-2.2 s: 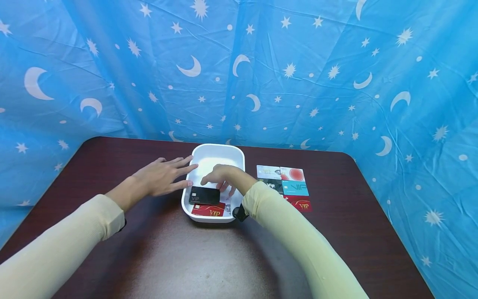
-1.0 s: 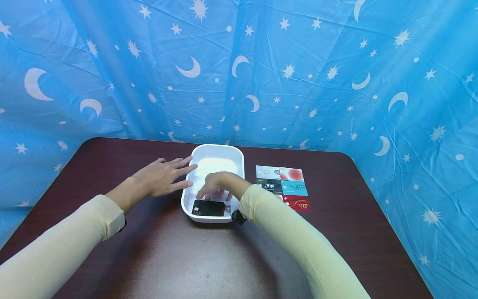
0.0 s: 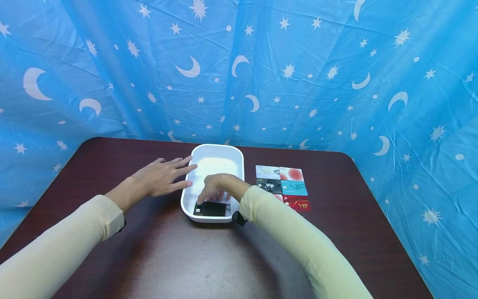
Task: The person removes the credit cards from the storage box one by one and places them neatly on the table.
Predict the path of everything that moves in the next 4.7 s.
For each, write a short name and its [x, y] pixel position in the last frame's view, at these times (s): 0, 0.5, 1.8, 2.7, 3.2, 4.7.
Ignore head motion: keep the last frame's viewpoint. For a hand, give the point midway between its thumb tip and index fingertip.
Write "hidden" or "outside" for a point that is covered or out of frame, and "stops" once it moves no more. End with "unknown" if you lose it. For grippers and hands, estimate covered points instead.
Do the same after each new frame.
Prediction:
black VIP card: [210, 209] [210, 208] [239, 186] [278, 204] [279, 215] [276, 220]
right hand: [196, 202] [203, 204] [231, 179] [272, 196] [274, 207] [275, 213]

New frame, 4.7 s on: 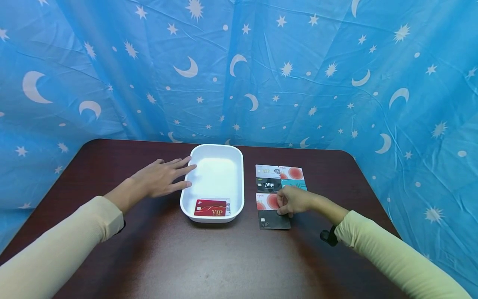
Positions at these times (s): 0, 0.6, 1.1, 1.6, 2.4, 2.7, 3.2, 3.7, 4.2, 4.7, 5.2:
red VIP card: [211, 208] [211, 208] [211, 208] [211, 208] [211, 208] [211, 208] [211, 208] [208, 209] [205, 208] [204, 205] [202, 202]
right hand: [274, 213] [274, 212] [274, 212] [273, 211] [234, 168] [219, 180] [210, 189] [206, 192] stops

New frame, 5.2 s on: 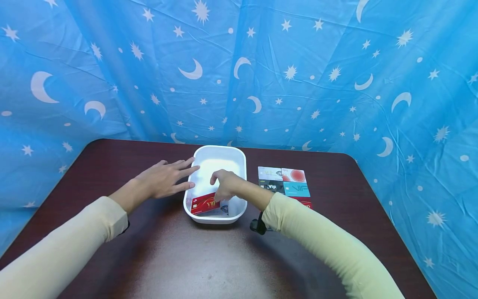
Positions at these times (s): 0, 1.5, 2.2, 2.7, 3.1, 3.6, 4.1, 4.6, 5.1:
red VIP card: [205, 203] [215, 182] [256, 173] [278, 194] [289, 211] [303, 217] [307, 220] stops
right hand: [207, 194] [216, 175] [261, 169] [283, 190] [293, 204] [306, 209] [310, 214] stops

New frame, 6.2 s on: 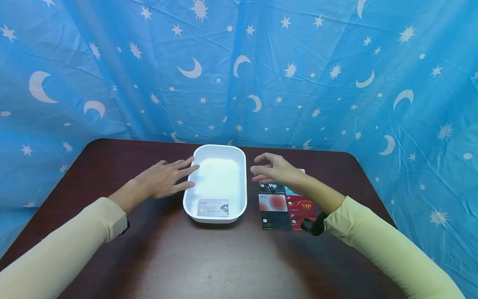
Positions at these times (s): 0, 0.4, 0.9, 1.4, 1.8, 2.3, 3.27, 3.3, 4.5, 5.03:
white VIP card with diamond picture: [213, 208] [213, 208] [213, 208] [213, 207] [207, 207] [207, 207] [206, 204] [206, 204] [211, 195] [237, 196]
right hand: [248, 166] [229, 174] [215, 188] [211, 192] [207, 190] [206, 189] [205, 188] [205, 188] [215, 187] [240, 187]

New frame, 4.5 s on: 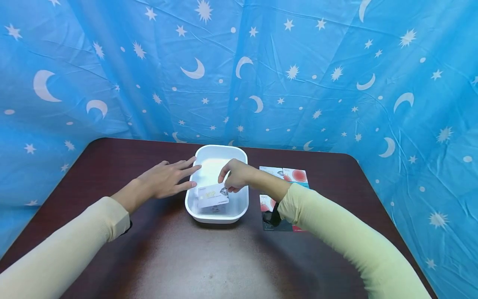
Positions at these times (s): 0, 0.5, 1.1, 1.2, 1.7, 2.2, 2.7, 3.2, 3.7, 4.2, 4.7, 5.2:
white VIP card with diamond picture: [213, 195] [239, 196] [259, 216] [263, 220] [276, 234] [282, 239] [282, 241] [281, 242] stops
right hand: [217, 187] [243, 187] [263, 207] [267, 211] [279, 225] [283, 231] [283, 233] [283, 234] [283, 234] [280, 234] [272, 206] [244, 176]

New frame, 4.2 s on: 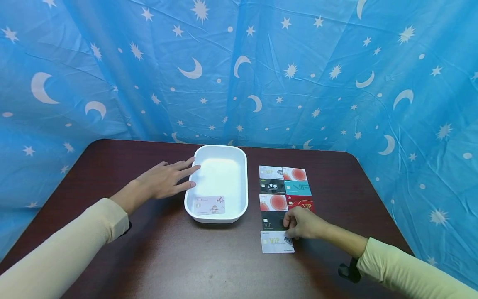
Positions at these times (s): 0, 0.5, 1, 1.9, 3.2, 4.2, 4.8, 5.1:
right hand: [279, 233] [271, 206] [242, 175] [218, 180] [207, 189] [205, 186] [202, 193] [201, 198]

